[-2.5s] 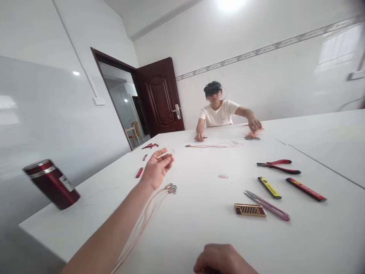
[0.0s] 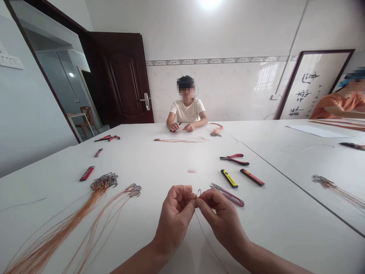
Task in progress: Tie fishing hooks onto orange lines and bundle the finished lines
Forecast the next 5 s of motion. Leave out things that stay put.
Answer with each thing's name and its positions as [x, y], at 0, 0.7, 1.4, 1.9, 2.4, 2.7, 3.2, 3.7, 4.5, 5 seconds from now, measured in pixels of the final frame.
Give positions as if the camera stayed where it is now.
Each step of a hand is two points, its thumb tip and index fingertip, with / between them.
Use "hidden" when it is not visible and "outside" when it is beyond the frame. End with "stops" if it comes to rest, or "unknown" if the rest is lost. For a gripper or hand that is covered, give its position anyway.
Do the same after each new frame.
fishing hook with orange line: [197, 198] [187, 192] [185, 191] [196, 199] [201, 202] [199, 206] [198, 208] [197, 207] [194, 200] [199, 203]
left hand: [196, 199]/[192, 193] [188, 194]/[185, 189] [186, 192]/[181, 185] [195, 199]/[189, 190] [201, 206]/[195, 195] [199, 209]/[194, 194] [197, 211]/[193, 195] [200, 208]/[190, 195] [195, 201]/[187, 189] [200, 203]/[192, 193]
right hand: [199, 201]/[201, 208] [209, 189]/[210, 194] [210, 204]/[200, 198] [199, 201]/[196, 199] [207, 207]/[205, 208] [206, 209]/[203, 210] [205, 213]/[203, 214] [204, 213]/[204, 214] [198, 203]/[196, 205] [204, 206]/[205, 209]

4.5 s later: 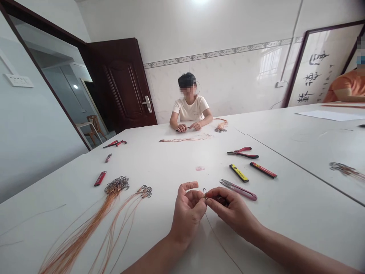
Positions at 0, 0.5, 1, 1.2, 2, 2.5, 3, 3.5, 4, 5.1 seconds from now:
left hand: [205, 198]/[197, 186] [211, 199]/[202, 189] [209, 198]/[200, 189] [206, 197]/[197, 187] [199, 193]/[192, 184] [202, 193]/[194, 184] [205, 196]/[196, 186] stops
right hand: [209, 199]/[206, 201] [215, 201]/[216, 205] [213, 199]/[215, 205] [213, 196]/[214, 201] [213, 189]/[207, 185] [216, 183]/[211, 200] [215, 191]/[221, 210] stops

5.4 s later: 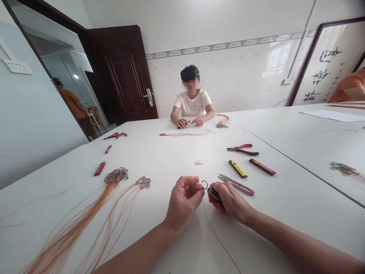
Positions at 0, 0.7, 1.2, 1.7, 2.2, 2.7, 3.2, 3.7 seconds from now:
right hand: [214, 187]/[216, 203] [214, 181]/[215, 200] [208, 194]/[215, 195] [206, 193]/[206, 197] [206, 192]/[205, 196] [207, 192]/[209, 196] [209, 188]/[205, 187] [208, 187]/[206, 185]

